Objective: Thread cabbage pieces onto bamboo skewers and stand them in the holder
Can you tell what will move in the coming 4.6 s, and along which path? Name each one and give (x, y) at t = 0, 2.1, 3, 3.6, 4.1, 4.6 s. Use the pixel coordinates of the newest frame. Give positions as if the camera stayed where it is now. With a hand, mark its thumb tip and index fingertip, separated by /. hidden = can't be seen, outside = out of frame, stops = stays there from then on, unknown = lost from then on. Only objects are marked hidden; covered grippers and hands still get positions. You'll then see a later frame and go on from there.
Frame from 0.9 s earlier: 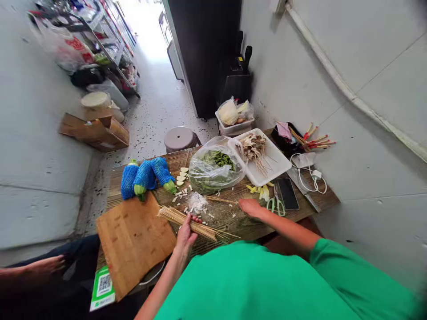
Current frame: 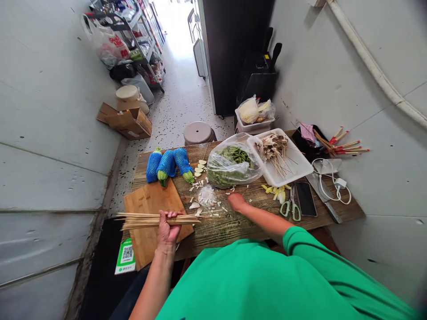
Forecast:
bundle of bamboo skewers: (159, 220) (231, 182) (269, 197) (279, 203) (277, 190) (273, 188)
left hand: (161, 210)/(166, 215) (235, 182)/(238, 180) (261, 191)/(263, 193) (278, 202)/(277, 205) (272, 192)/(268, 189) (241, 195)/(242, 189)

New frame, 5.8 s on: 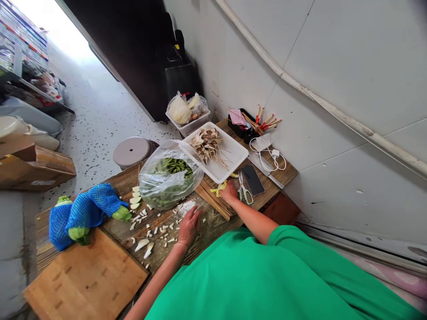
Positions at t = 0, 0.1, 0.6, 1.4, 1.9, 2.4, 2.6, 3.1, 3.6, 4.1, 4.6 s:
handful of yellow cabbage leaves: (221, 188) (220, 188) (224, 190) (226, 191) (198, 211) (201, 214) stops
yellow cabbage leaf: hidden hidden hidden (234, 175) (234, 175) (219, 194) (211, 202) (190, 227) (194, 224) (194, 228) (181, 228)
left hand: (199, 218)/(203, 211) (202, 213)/(206, 206) (219, 195)/(218, 187) (222, 197)/(226, 191) (194, 217)/(193, 211) (190, 223)/(190, 216) (186, 229)/(185, 224) (194, 236)/(192, 229) (195, 236)/(196, 227) (197, 242)/(198, 232) (184, 240)/(182, 232)
right hand: (220, 190)/(226, 184) (222, 191)/(226, 184) (226, 190)/(227, 187) (225, 193)/(223, 192) (203, 216)/(202, 212) (233, 179)/(232, 176) (235, 181)/(234, 177) (190, 232)/(190, 227) (196, 233)/(193, 228) (197, 235)/(193, 233) (194, 229)/(193, 226)

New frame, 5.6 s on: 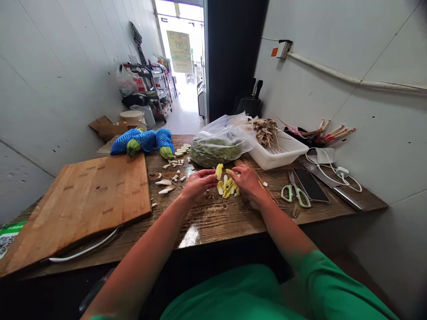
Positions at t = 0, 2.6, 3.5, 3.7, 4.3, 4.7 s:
single bamboo skewer: hidden hidden hidden (263, 194) (246, 206) (241, 203)
left hand: (219, 176)/(217, 173) (184, 263)/(196, 252) (220, 190)/(217, 187) (217, 190)/(218, 186) (214, 185)/(211, 186) (211, 184)/(210, 180)
right hand: (231, 172)/(230, 172) (264, 182)/(264, 184) (279, 182)/(279, 182) (279, 198)/(273, 194) (266, 218)/(265, 224) (266, 223)/(256, 213)

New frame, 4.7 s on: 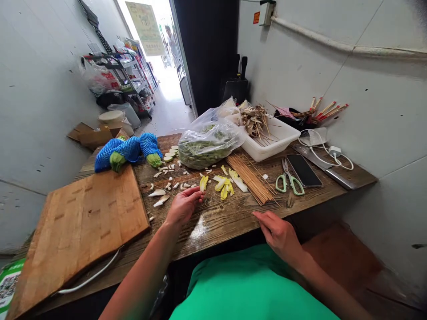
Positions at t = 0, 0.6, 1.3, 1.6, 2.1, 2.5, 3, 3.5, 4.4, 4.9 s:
single bamboo skewer: (237, 206) (227, 205) (220, 204) (219, 203) (221, 203) (221, 202) (221, 203) (221, 204) (221, 203) (216, 202)
right hand: (262, 223)/(252, 214) (256, 223)/(244, 211) (240, 224)/(228, 211) (240, 224)/(228, 208) (243, 225)/(230, 208) (241, 225)/(230, 207) (241, 226)/(229, 209) (241, 227)/(229, 209) (242, 226)/(228, 209) (235, 225)/(223, 208)

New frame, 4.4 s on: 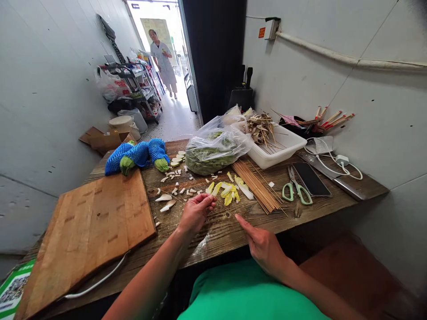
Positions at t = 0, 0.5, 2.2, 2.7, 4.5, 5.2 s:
yellow cabbage leaf: (216, 189) (213, 187) hidden (209, 206) (213, 207) (214, 210)
right hand: (250, 234)/(236, 216) (243, 234)/(231, 215) (243, 235)/(232, 218) (251, 225)/(241, 221) (240, 231)/(230, 218) (241, 230)/(230, 217)

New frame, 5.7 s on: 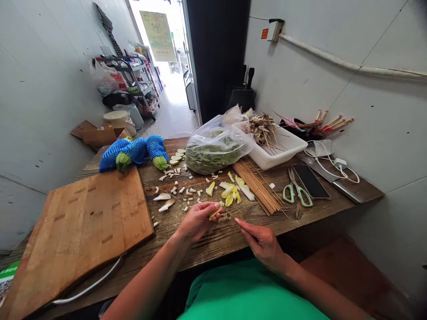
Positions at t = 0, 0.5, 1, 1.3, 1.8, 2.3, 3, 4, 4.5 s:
yellow cabbage leaf: (216, 212) (224, 219) (217, 209) (217, 210) (218, 210) (221, 214) (226, 221) (247, 208) (242, 213)
single bamboo skewer: (231, 217) (232, 215) (232, 219) (233, 219) (233, 219) (234, 219) (235, 224) (255, 211) (250, 213)
pale cabbage leaf: hidden hidden hidden hidden (225, 186) (225, 186) (225, 186) (231, 182) (239, 187)
left hand: (223, 206)/(221, 208) (229, 214)/(229, 216) (223, 204)/(221, 206) (223, 204)/(222, 206) (224, 205)/(223, 207) (226, 208)/(225, 211) unknown
right hand: (244, 233)/(234, 219) (241, 228)/(230, 216) (245, 234)/(235, 221) (246, 236)/(235, 222) (247, 236)/(237, 223) (246, 235)/(236, 222) (243, 231)/(235, 226) (262, 217)/(254, 215) (257, 221)/(248, 216)

